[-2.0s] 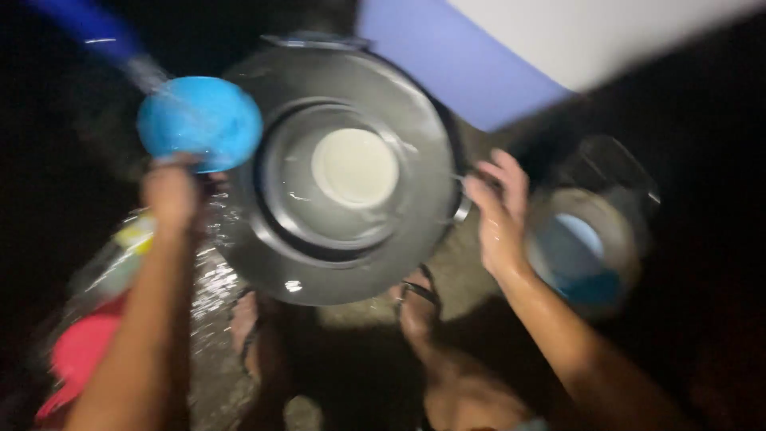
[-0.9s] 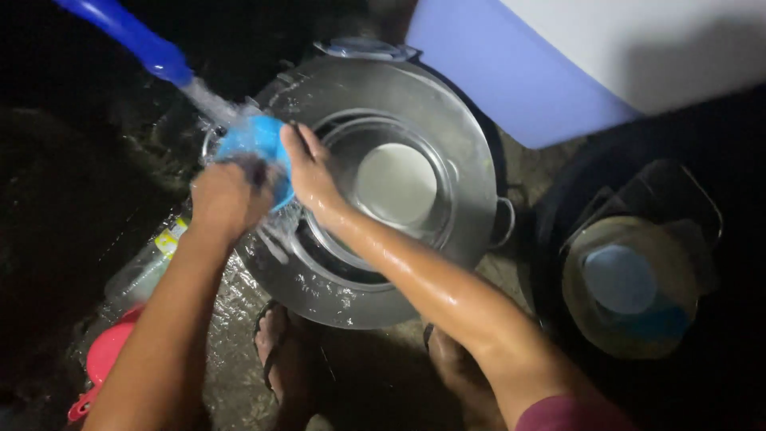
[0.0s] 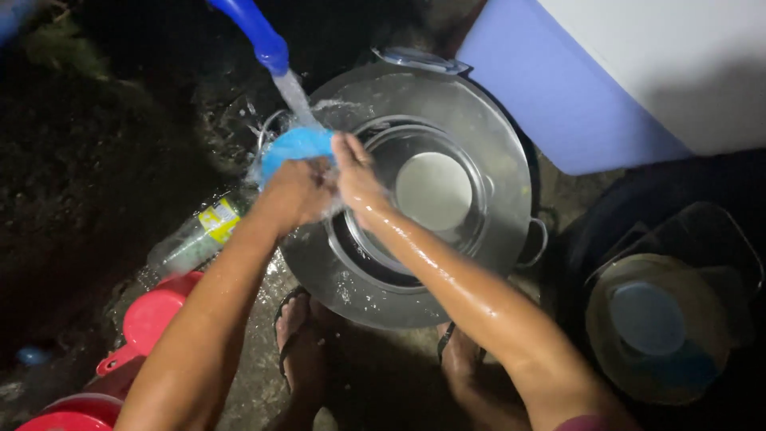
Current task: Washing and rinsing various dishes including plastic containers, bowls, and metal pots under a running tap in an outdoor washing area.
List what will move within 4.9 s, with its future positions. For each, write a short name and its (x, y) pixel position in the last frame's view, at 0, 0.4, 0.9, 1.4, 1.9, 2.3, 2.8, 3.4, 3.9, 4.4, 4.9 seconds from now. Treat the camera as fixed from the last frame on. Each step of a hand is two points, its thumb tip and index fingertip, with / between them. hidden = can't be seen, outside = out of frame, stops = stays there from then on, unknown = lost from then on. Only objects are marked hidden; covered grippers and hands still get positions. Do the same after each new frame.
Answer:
small blue plastic bowl: (297, 158) (328, 156) (309, 147) (303, 151) (330, 153) (318, 162) (316, 172) (297, 151) (468, 130) outside outside
white plastic bowl: (433, 192) (433, 192) (433, 192) (433, 192) (433, 192) (433, 192) (433, 192) (433, 192) (433, 192) (417, 196) (384, 191)
left hand: (332, 191)/(328, 182) (297, 153)/(263, 136) (287, 172)/(281, 147) (282, 176)/(269, 145) (309, 159)/(297, 130) (319, 183)/(305, 165) (313, 161)/(299, 150) (341, 187)/(333, 178) (389, 216)/(375, 195) (379, 253)/(404, 218) (389, 222)/(376, 233)
right hand: (338, 134)/(345, 137) (343, 151)/(356, 132) (333, 144)/(328, 122) (327, 165)/(304, 128) (347, 132)/(364, 132) (347, 129)/(347, 135) (324, 135)/(326, 132) (338, 126)/(339, 129) (511, 133)/(491, 107) outside outside

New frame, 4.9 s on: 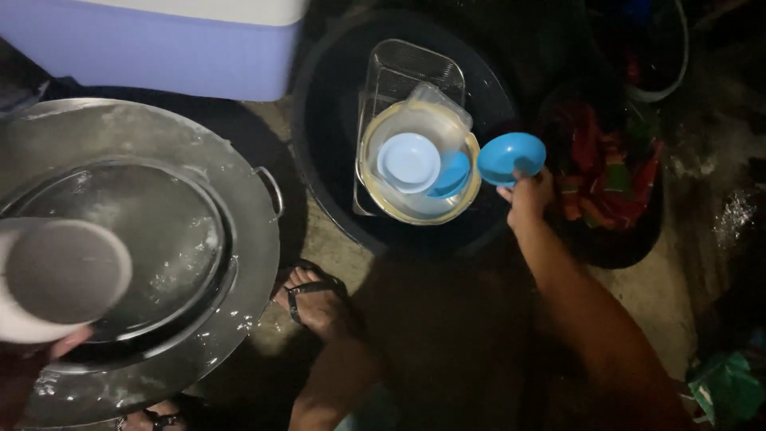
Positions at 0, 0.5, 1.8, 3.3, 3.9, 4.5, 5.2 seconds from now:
small blue plastic bowl: (511, 159) (462, 166) stops
white plastic bowl: (57, 278) hidden outside outside outside outside outside
left hand: (102, 294)/(106, 313) (311, 275)/(296, 268) outside outside outside outside outside
right hand: (517, 169)/(535, 165) (498, 158)/(518, 160) outside outside outside outside outside

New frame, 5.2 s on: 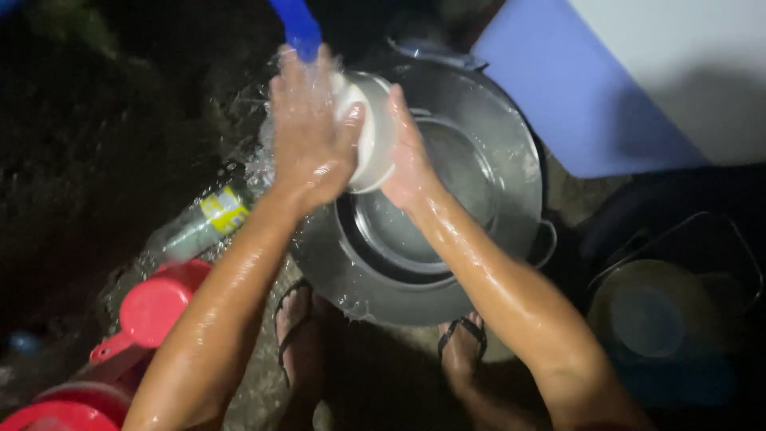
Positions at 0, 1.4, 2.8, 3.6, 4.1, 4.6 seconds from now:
white plastic bowl: (357, 132) (331, 113) (307, 150) (513, 112) outside (690, 427)
stainless steel bowl: (426, 195) (426, 195) (426, 195) (426, 195) (425, 201) (468, 215)
left hand: (357, 108)/(322, 51) (361, 195)/(338, 174) (357, 170)/(349, 164) (301, 108)/(305, 111) (356, 267)/(350, 254) (441, 226)/(415, 217)
right hand: (396, 87)/(339, 91) (358, 107)/(361, 100) (337, 131)/(331, 129) (571, 162)/(554, 133) outside outside

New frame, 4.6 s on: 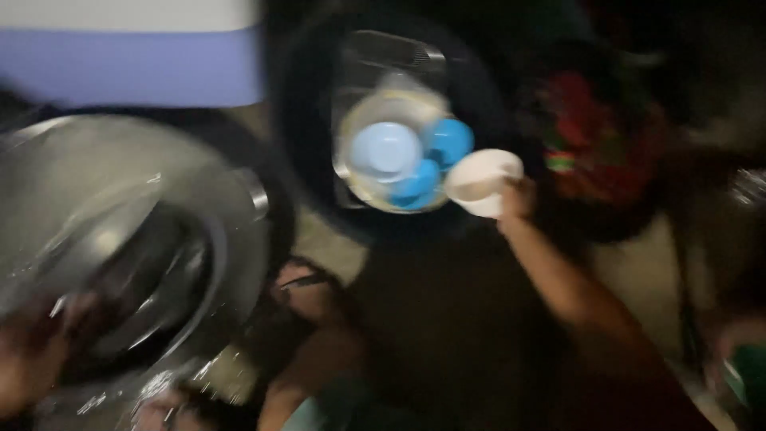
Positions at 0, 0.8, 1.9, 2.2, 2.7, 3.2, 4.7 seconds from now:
white plastic bowl: (483, 182) (459, 193) stops
stainless steel bowl: (96, 263) (34, 330) (7, 408) outside outside outside outside
left hand: (107, 285)/(90, 297) (69, 352)/(85, 350) (31, 425)/(41, 391) outside outside outside outside/(9, 421)
right hand: (505, 178)/(510, 175) (215, 300)/(210, 247) outside outside outside outside (11, 408)/outside

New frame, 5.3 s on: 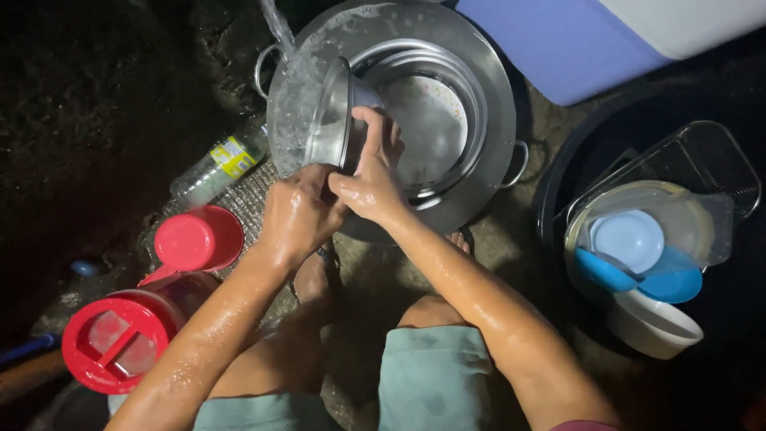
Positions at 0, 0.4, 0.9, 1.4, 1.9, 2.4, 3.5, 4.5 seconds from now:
stainless steel bowl: (343, 122) (346, 123) (349, 123) (314, 123) (290, 124) (289, 124) (300, 175) (303, 207)
left hand: (344, 189)/(334, 174) (343, 185)/(334, 160) (348, 190)/(331, 158) (315, 189)/(322, 177) (291, 193)/(290, 200) (308, 185)/(294, 190) (311, 196)/(320, 187) (244, 249)/(224, 241)
right hand: (341, 182)/(356, 117) (341, 177)/(359, 117) (337, 170)/(363, 112) (329, 164)/(345, 111) (301, 169)/(303, 114) (305, 180)/(302, 104) (312, 183)/(318, 115) (382, 168)/(380, 149)

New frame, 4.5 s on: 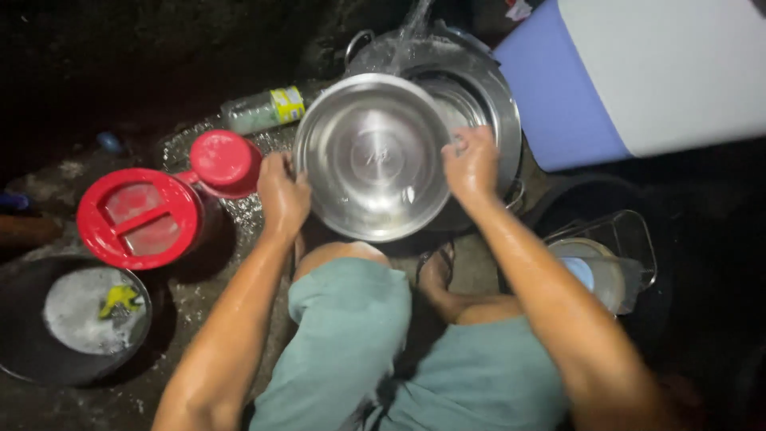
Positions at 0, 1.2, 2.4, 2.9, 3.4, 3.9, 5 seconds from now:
stainless steel bowl: (375, 157) (333, 182) (308, 192) (294, 184) (273, 177) (270, 174) (284, 184)
left hand: (304, 177)/(294, 162) (358, 213)/(356, 208) (297, 162)/(297, 159) (284, 175)/(276, 176) (254, 187)/(258, 195) (252, 192)/(247, 199) (256, 178)/(259, 174)
right hand: (448, 149)/(455, 133) (352, 170)/(340, 153) (314, 168)/(301, 149) (283, 161)/(281, 142) (254, 161)/(260, 137) (255, 171)/(258, 145) (274, 178)/(279, 151)

